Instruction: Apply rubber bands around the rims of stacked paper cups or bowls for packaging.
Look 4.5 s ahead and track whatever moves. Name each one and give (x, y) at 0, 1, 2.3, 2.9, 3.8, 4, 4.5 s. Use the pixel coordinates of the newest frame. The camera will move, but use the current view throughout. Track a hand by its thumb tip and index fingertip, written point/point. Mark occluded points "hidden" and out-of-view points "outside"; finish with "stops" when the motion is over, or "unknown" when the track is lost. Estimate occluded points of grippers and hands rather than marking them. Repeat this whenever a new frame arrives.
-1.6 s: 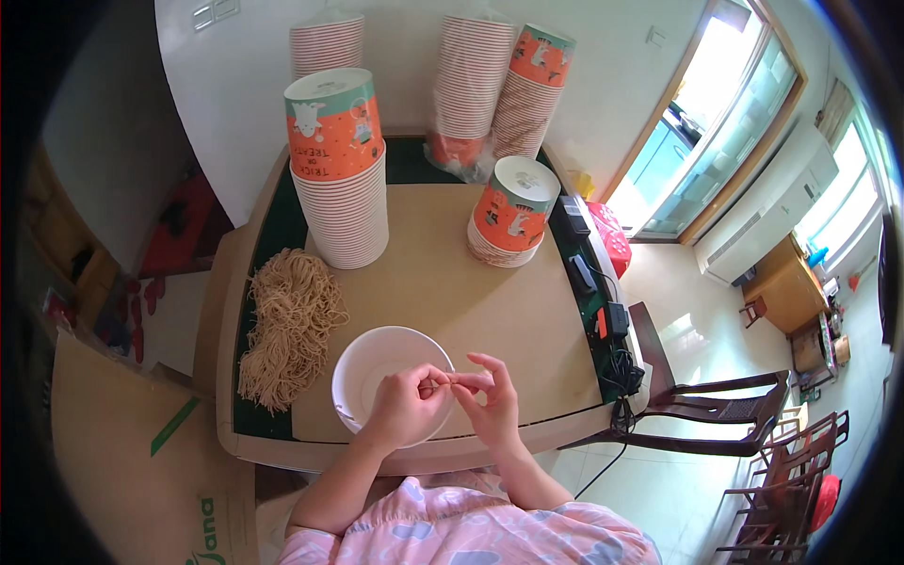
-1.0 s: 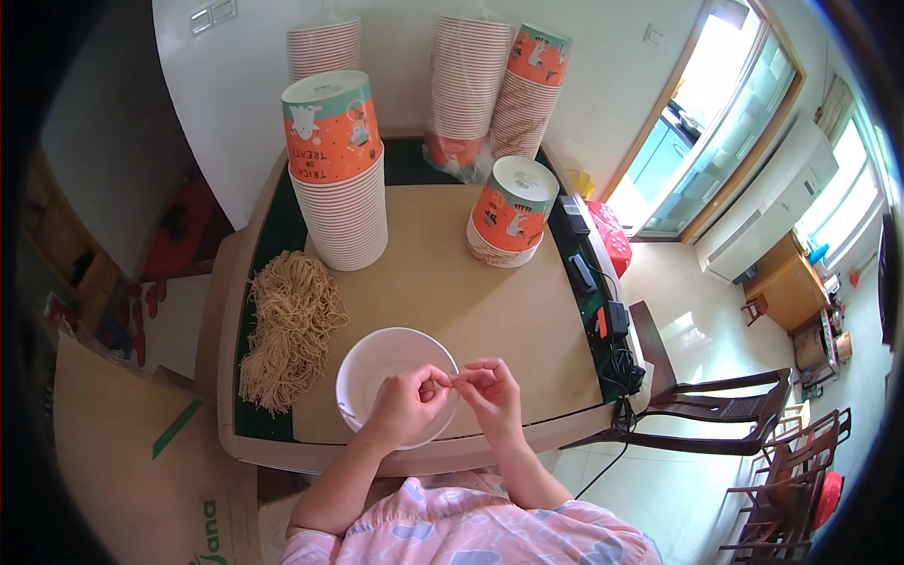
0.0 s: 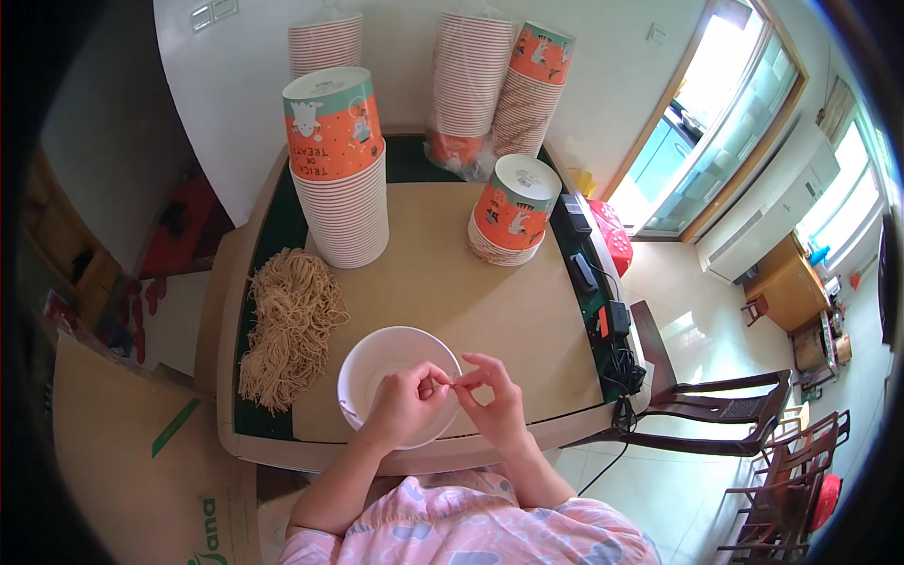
piece of tan twine: (451, 384) (449, 382) (449, 382) (444, 383) (432, 371) (437, 370) (431, 374)
left hand: (444, 388)/(441, 384) (446, 386)/(443, 383) (446, 387)/(444, 384) (436, 386)/(431, 386) (429, 371)/(425, 372) (431, 371)/(427, 371) (426, 368)/(417, 366)
right hand: (457, 389)/(467, 356) (456, 388)/(463, 352) (455, 386)/(471, 361) (455, 389)/(465, 363) (441, 380)/(444, 373) (443, 381)/(445, 373) (442, 383)/(445, 382)

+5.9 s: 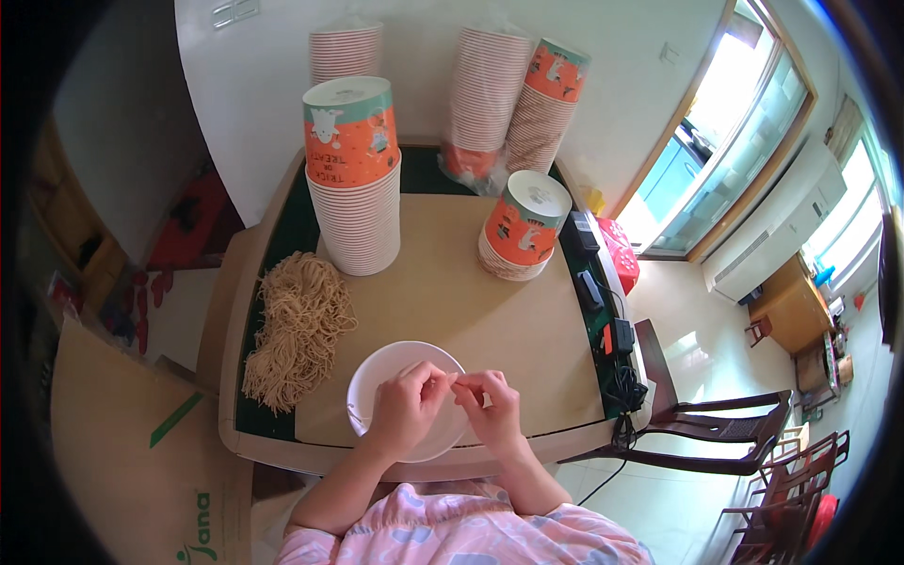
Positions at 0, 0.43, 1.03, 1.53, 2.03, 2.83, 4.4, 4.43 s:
orange and teal paper bucket: (407, 397) (405, 395) (414, 387) (414, 390) (436, 394) (529, 211) stops
orange and teal paper bucket: (350, 133) (350, 133) (350, 133) (350, 133) (350, 133) (350, 133) (315, 16) (317, 2)
piece of tan twine: (453, 379) (450, 378) (419, 331) (422, 334) (426, 336) hidden hidden hidden
left hand: (449, 380)/(441, 383) (432, 379)/(437, 387) (384, 330)/(384, 329) (373, 336)/(377, 345) (395, 367)/(381, 364) (381, 410)/(376, 410) (369, 232)/(369, 215) (371, 236)/(370, 220)
right hand: (458, 389)/(460, 384) (466, 386)/(470, 383) (454, 331)/(455, 329) (434, 347)/(432, 347) (450, 331)/(441, 321) (528, 220)/(529, 180) outside outside

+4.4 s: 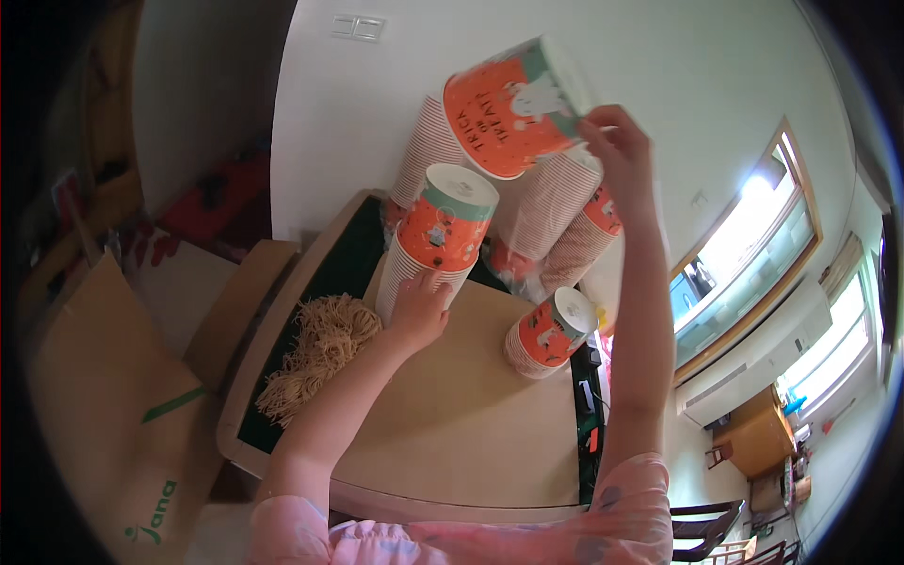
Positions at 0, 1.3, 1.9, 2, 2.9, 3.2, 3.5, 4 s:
orange and teal paper bucket: (514, 109) (439, 428) (437, 426) (434, 426) (467, 440) (467, 440) (467, 440) (476, 430)
piece of tan twine: hidden hidden (327, 296) (331, 284) (357, 311) (373, 318) (421, 387) (496, 478)
left hand: (439, 308)/(443, 293) (308, 346)/(305, 349) (310, 253)/(309, 263) (305, 215)/(308, 226) (358, 297)/(352, 291) (352, 338)/(356, 336) (313, 357)/(318, 354) (442, 479)/(453, 463)
right hand: (579, 134)/(581, 131) (481, 442)/(479, 436) (481, 441)/(479, 437) (481, 442)/(478, 438) (369, 305)/(366, 283) (396, 276)/(393, 275) (640, 364)/(644, 360) (628, 497)/(626, 505)

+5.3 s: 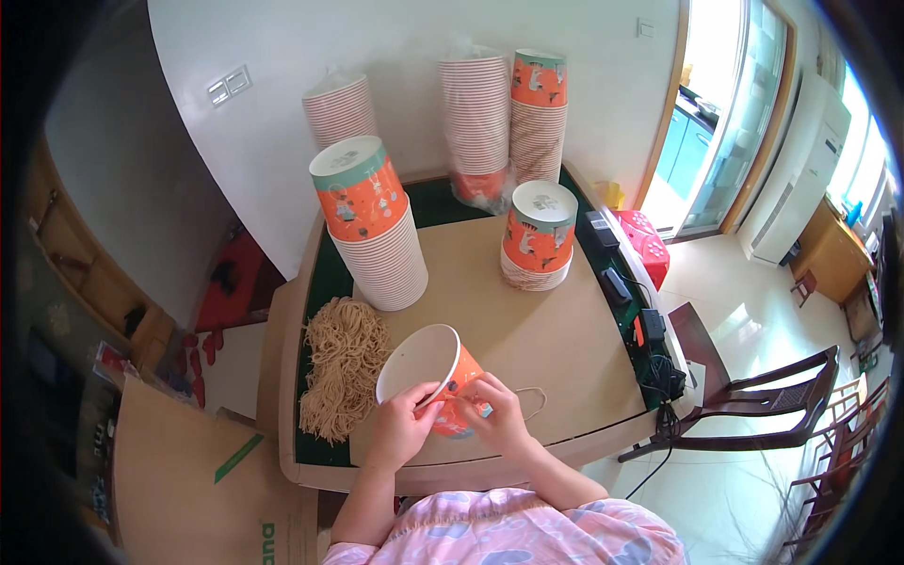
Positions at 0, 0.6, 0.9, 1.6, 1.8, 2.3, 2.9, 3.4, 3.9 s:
orange and teal paper bucket: (431, 377) (428, 377) (428, 378) (417, 379) (420, 377) (424, 374) (413, 375) (415, 383) (420, 380)
piece of tan twine: (537, 393) (536, 392) (536, 392) (537, 399) (491, 431) (514, 417) (490, 410) (498, 410) (495, 392)
left hand: (441, 405)/(439, 385) (442, 403)/(441, 384) (445, 405)/(444, 385) (464, 398)/(468, 383) (474, 385)/(478, 380) (481, 375)/(479, 376) (475, 371)/(474, 373) (464, 361)/(469, 357) (492, 371)/(493, 368)
right hand: (459, 402)/(461, 397) (458, 402)/(460, 396) (460, 403)/(463, 398) (479, 393)/(478, 389) (488, 382)/(489, 380) (507, 381)/(498, 382) (480, 378)/(474, 364) (487, 374)/(485, 362) (509, 355)/(512, 354)

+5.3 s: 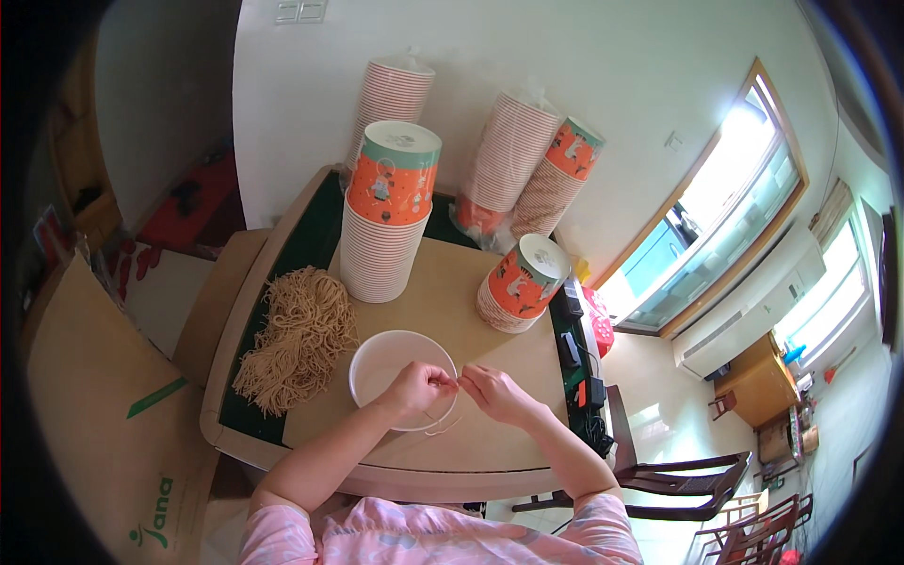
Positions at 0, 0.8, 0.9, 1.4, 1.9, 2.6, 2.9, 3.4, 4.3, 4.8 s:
orange and teal paper bucket: (403, 379) (400, 379) (401, 379) (401, 379) (398, 381) (396, 380) (394, 380) (390, 385) stops
piece of tan twine: (452, 417) (442, 421) (442, 422) (440, 422) (445, 424) (443, 426) (438, 426) (423, 438) stops
left hand: (455, 389)/(452, 389) (446, 373)/(436, 396) (446, 375)/(435, 396) (444, 379)/(435, 385) (449, 379)/(443, 385) (447, 378)/(449, 381) (443, 399)/(442, 396) (439, 411)/(437, 407) (433, 398)/(428, 396) (432, 401)/(430, 398)
right hand: (461, 386)/(469, 384) (452, 398)/(451, 394) (449, 399)/(448, 393) (447, 395)/(449, 388) (454, 390)/(454, 386) (455, 389)/(455, 389) (452, 389)/(451, 391) (445, 397)/(441, 400) stops

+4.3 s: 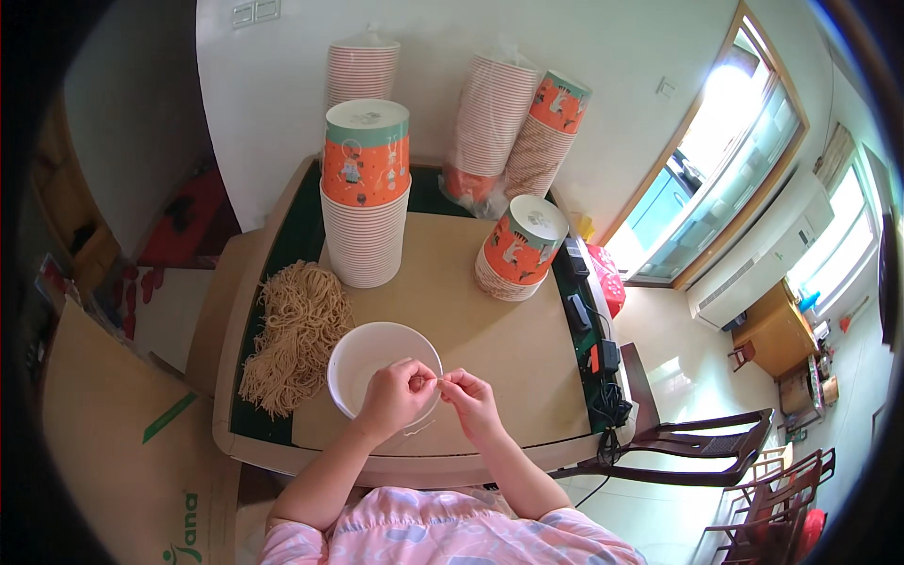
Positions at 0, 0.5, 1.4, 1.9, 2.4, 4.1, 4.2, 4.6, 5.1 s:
piece of tan twine: (422, 427) (424, 427) (419, 430) (423, 423) (416, 427) (397, 443) (397, 443) (406, 435) (412, 435)
left hand: (433, 382)/(428, 381) (432, 385)/(430, 383) (431, 387)/(428, 385) (432, 386)/(428, 386) (427, 385)/(425, 383) (413, 377)/(411, 379) (413, 377)/(412, 379) (415, 376)/(409, 380) (421, 376)/(414, 380)

